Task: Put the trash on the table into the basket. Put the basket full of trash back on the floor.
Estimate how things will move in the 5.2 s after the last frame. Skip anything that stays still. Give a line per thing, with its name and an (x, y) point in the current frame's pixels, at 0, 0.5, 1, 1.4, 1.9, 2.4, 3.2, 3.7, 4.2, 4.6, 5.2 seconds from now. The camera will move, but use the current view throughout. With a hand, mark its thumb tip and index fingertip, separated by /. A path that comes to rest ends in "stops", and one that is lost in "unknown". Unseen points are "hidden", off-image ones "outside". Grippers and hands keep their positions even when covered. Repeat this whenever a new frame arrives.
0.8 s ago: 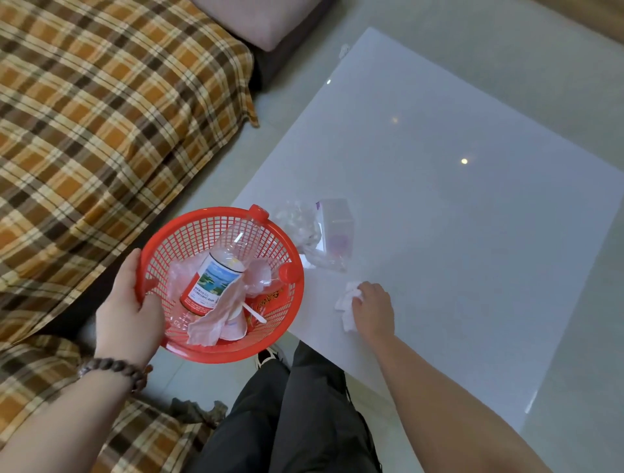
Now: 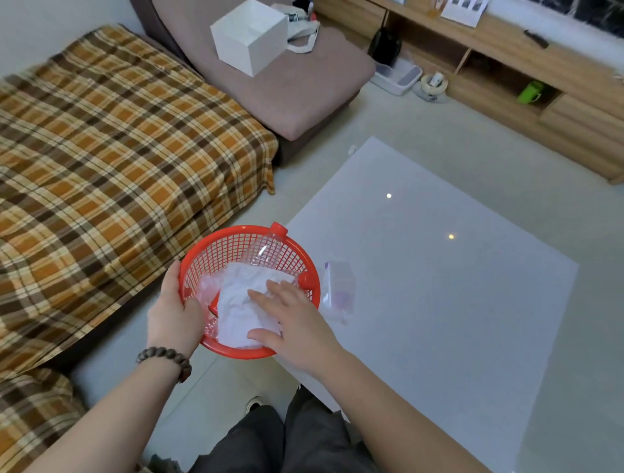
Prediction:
red plastic basket: (250, 291) (226, 292) (220, 304) (235, 292) (244, 279) (206, 291) (179, 326) (198, 302) (165, 315) (130, 268) (77, 157)
white paper tissue: (246, 302) (230, 302) (222, 314) (235, 303) hidden hidden hidden hidden hidden hidden hidden
translucent zip bag with purple tint: (339, 289) (339, 289) (334, 279) (291, 244) (219, 297) (195, 315) (175, 358) (189, 332) (160, 345) (134, 299) (87, 192)
crumpled clear plastic bag: (306, 281) (306, 281) (306, 281) hidden hidden hidden (260, 274) (210, 300) (194, 312) (159, 268) (100, 169)
left hand: (189, 297)/(179, 259) (170, 301)/(157, 267) (160, 316)/(143, 283) (171, 307)/(153, 272) (173, 289)/(158, 249) (144, 310)/(124, 273) (115, 359)/(87, 333) (135, 341)/(103, 311) (92, 362)/(52, 331) (61, 293)/(29, 271) (17, 150)/(14, 124)
right hand: (251, 327)/(252, 287) (331, 280)/(346, 262) (338, 276)/(342, 259) (297, 257)/(303, 228) (222, 323)/(209, 304) (270, 282)/(258, 267) (271, 257)/(260, 258) (221, 306)/(210, 297) (202, 256)/(204, 230) (168, 226)/(165, 212) (123, 138)/(137, 130)

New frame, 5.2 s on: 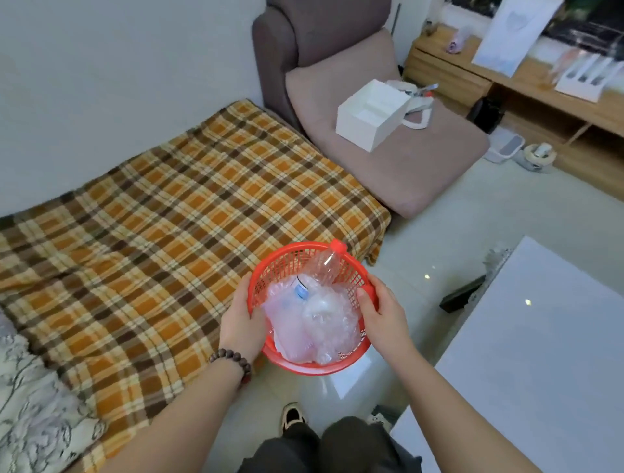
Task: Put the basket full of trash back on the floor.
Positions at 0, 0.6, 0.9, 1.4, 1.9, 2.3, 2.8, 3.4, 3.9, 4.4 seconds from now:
red plastic basket: (312, 308) (406, 237) (471, 188) (536, 142) (603, 90) outside outside outside outside (622, 173)
translucent zip bag with purple tint: (290, 325) (383, 240) (449, 188) (516, 141) (581, 89) outside outside outside outside (613, 173)
crumpled clear plastic bag: (329, 318) (416, 250) (479, 200) (543, 153) (606, 98) outside outside outside outside outside
left hand: (260, 301)/(252, 268) (365, 215)/(371, 189) (433, 168)/(442, 146) (505, 121)/(512, 107) (575, 73)/(580, 62) outside outside outside outside (612, 167)/(602, 163)
right hand: (360, 288)/(364, 272) (453, 237)/(454, 229) (517, 191)/(519, 183) (581, 144)/(582, 144) outside outside outside outside outside outside

